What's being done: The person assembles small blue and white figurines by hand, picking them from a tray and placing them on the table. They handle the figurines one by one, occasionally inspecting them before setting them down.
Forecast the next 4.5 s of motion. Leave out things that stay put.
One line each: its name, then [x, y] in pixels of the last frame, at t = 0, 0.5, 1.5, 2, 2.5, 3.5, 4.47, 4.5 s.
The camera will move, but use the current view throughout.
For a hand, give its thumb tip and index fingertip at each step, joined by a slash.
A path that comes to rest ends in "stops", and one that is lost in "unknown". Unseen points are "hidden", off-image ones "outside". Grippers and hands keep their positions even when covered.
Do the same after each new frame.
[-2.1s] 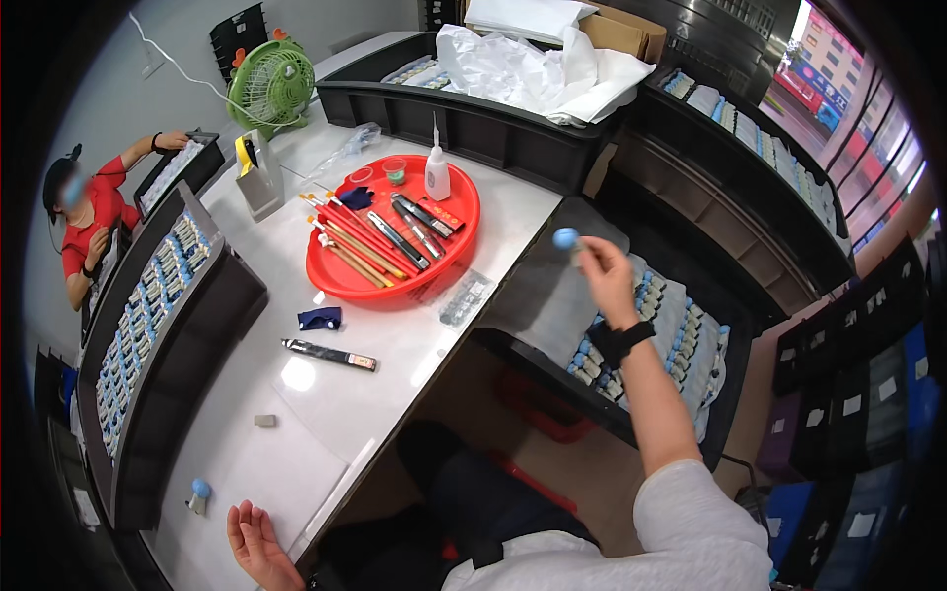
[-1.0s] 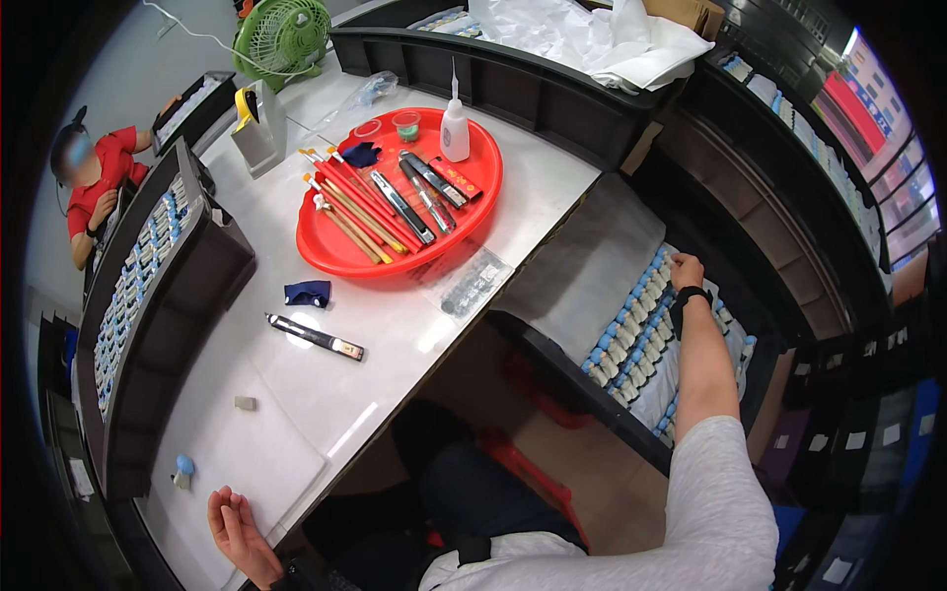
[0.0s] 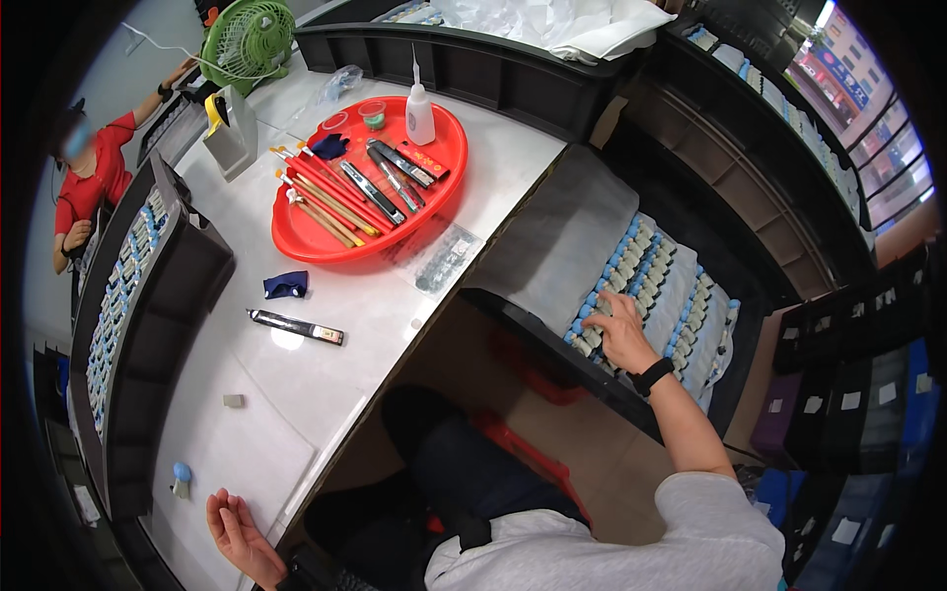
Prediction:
blue and white figurine: [180, 479] [180, 479] [180, 479] [180, 479] [188, 472] [235, 499] stops
left hand: [217, 511]/[209, 492] [220, 510]/[212, 492] [225, 506]/[218, 490] [249, 502]/[241, 486] [201, 467]/[187, 455] [238, 490]/[228, 463] stops
right hand: [610, 332]/[586, 325] [614, 311]/[598, 305] [622, 252]/[620, 247] [572, 260]/[563, 243] [353, 471]/[339, 473] [265, 486]/[244, 462] unknown

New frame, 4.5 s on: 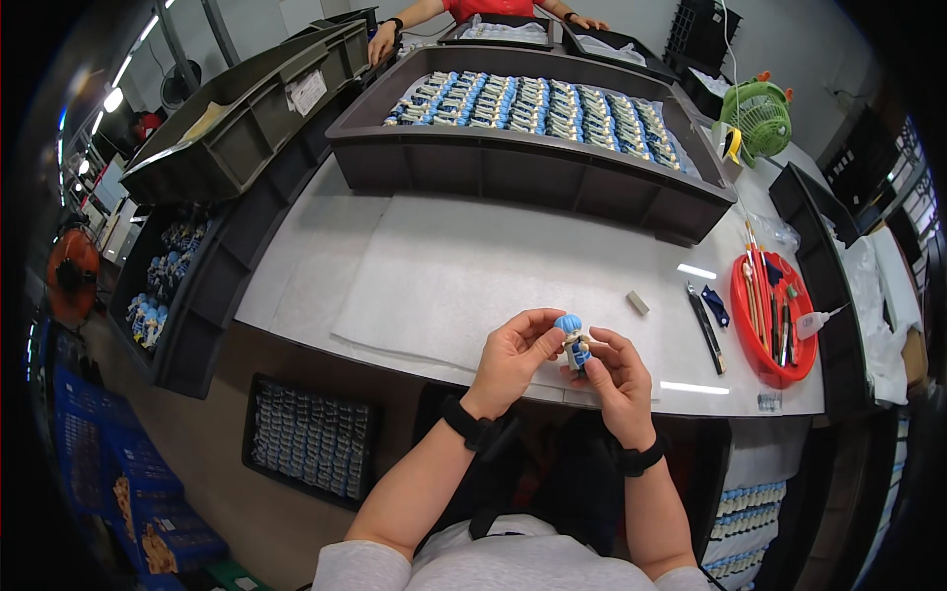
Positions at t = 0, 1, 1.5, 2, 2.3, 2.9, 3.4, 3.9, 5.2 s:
blue and white figurine: [574, 341] [572, 337] [565, 336] [567, 336] [567, 336] [571, 340] [567, 335] [574, 344] [787, 499]
left hand: [559, 331]/[567, 313] [560, 335]/[560, 304] [546, 322]/[559, 308] [546, 324]/[557, 306] [546, 324]/[557, 308] [550, 327]/[558, 308] [544, 325]/[557, 309] [548, 331]/[555, 307] [548, 340]/[536, 324]

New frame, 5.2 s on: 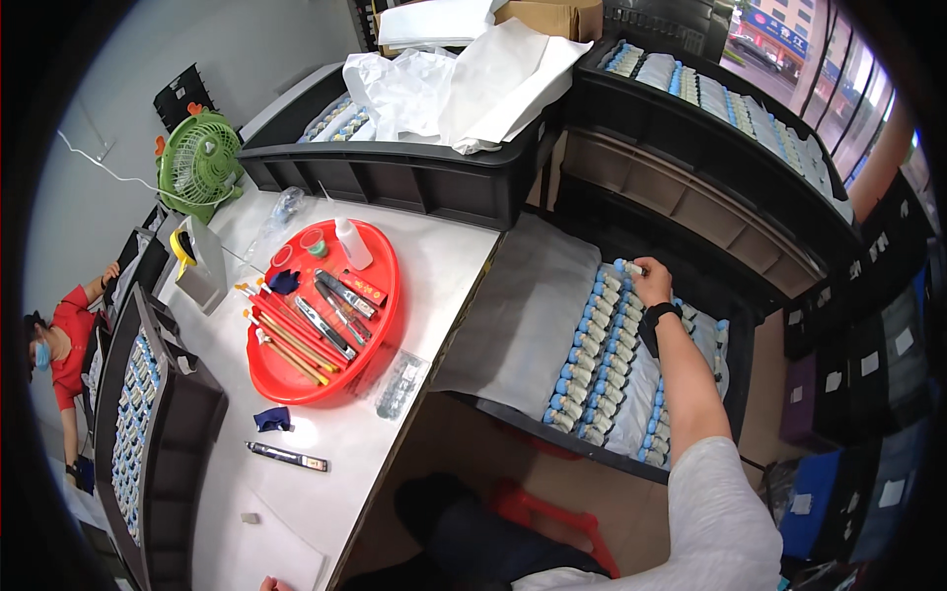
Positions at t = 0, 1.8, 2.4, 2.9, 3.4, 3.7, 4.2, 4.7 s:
white liner sheet: [525, 313] [538, 304] [641, 324] [653, 348] [642, 348] [646, 348] [639, 352] [635, 353]
right hand: [633, 275]/[636, 262] [506, 338]/[513, 317] [698, 389]/[702, 384] [699, 447]/[716, 434] [688, 373]/[696, 351] [600, 284]/[625, 264] [614, 286]/[628, 281] [646, 256]/[635, 265]

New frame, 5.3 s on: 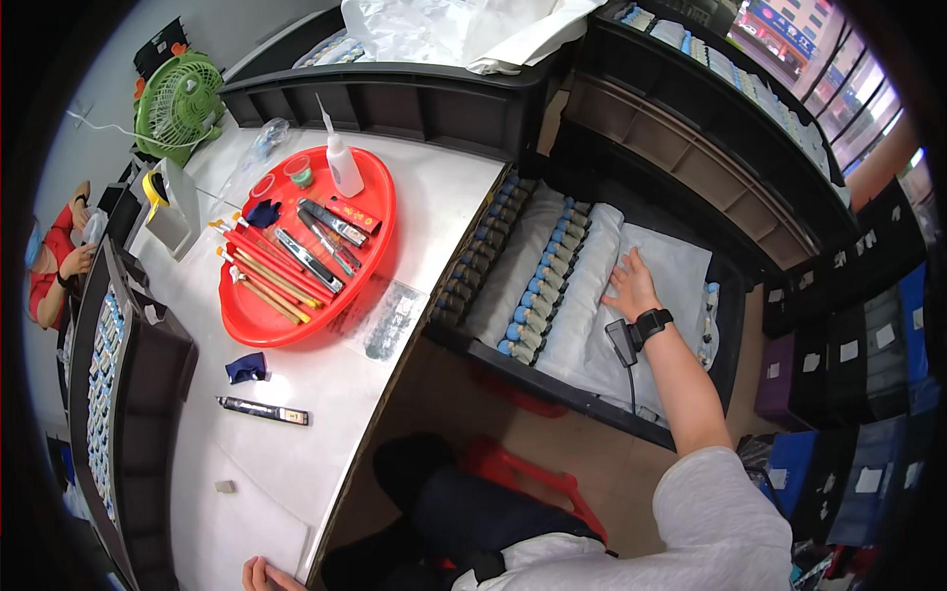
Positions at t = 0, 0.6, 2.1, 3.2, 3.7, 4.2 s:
right hand: [635, 244]/[622, 256] [599, 286]/[597, 294] [577, 331]/[568, 351] [619, 260]/[614, 278] [630, 239]/[630, 249] unknown

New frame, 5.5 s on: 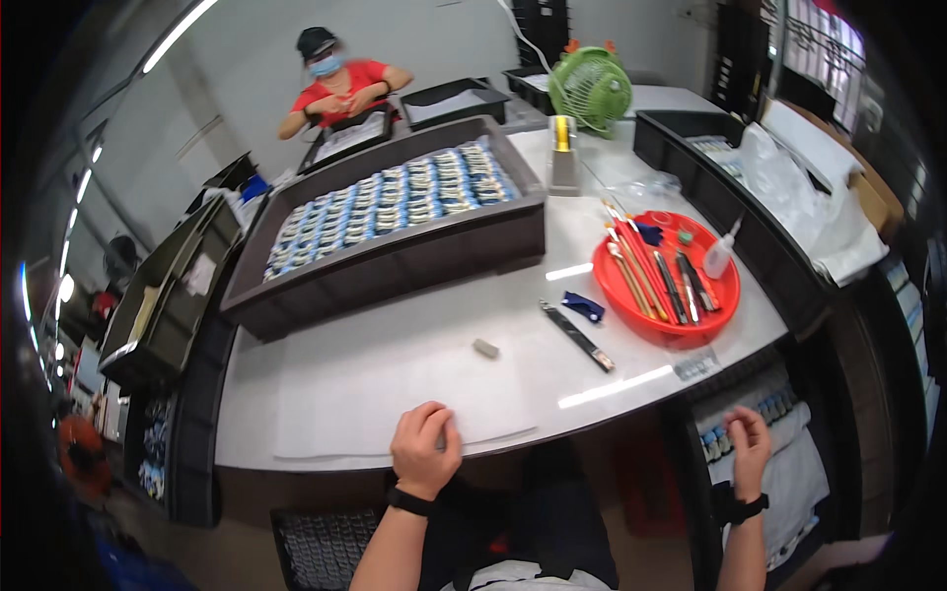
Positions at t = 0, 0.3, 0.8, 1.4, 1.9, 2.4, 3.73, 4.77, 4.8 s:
bunch of blue and white figurines: hidden hidden hidden [483, 200] [483, 200] [512, 231] [447, 344] [440, 337] [440, 337]
bunch of blue and white figurines: hidden hidden hidden [453, 215] [453, 215] [453, 215] [453, 215] [483, 255] [483, 255]
left hand: [446, 422]/[448, 415] [455, 425]/[455, 416] [449, 423]/[449, 426] [356, 226]/[362, 215] [408, 217]/[418, 213] [508, 267]/[512, 234] [444, 376]/[462, 334] [470, 281]/[499, 262] [471, 281]/[498, 262]
right hand: [734, 423]/[735, 409] [533, 421]/[524, 410] [521, 388]/[521, 368] [516, 409]/[514, 386] [520, 367]/[519, 347] [542, 364]/[543, 343] [505, 360]/[503, 343] [492, 399]/[498, 365] [493, 399]/[498, 365]

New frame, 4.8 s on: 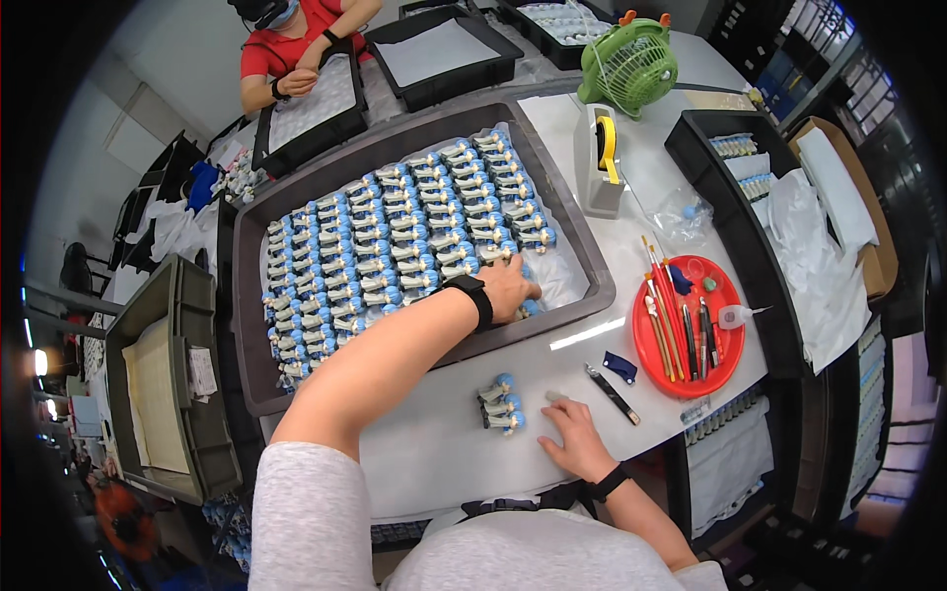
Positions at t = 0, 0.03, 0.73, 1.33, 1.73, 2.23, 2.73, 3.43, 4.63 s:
bunch of blue and white figurines: [519, 291] [520, 291] [491, 269] [455, 411] [445, 413] stops
bunch of blue and white figurines: [528, 225] [528, 225] [528, 225] [526, 214] [522, 204] [522, 199] [580, 393] [565, 406] [510, 451]
bunch of blue and white figurines: [491, 238] [491, 238] [491, 238] [491, 238] [491, 238] [491, 242] [504, 245] [504, 246] [473, 457]
left hand: [508, 321]/[535, 295] [509, 322]/[534, 296] [497, 297]/[505, 255] [455, 439]/[471, 422] [486, 446]/[493, 409] [485, 278]/[487, 216] [504, 273]/[508, 211] [498, 267]/[509, 216] [477, 484]/[491, 443]
right hand: [543, 442]/[546, 412] [544, 441]/[546, 412] [546, 436]/[547, 409] [544, 228]/[522, 212] [538, 246]/[520, 218] [522, 220]/[516, 177] [580, 423]/[577, 372] [561, 436]/[563, 387] [520, 471]/[499, 438]

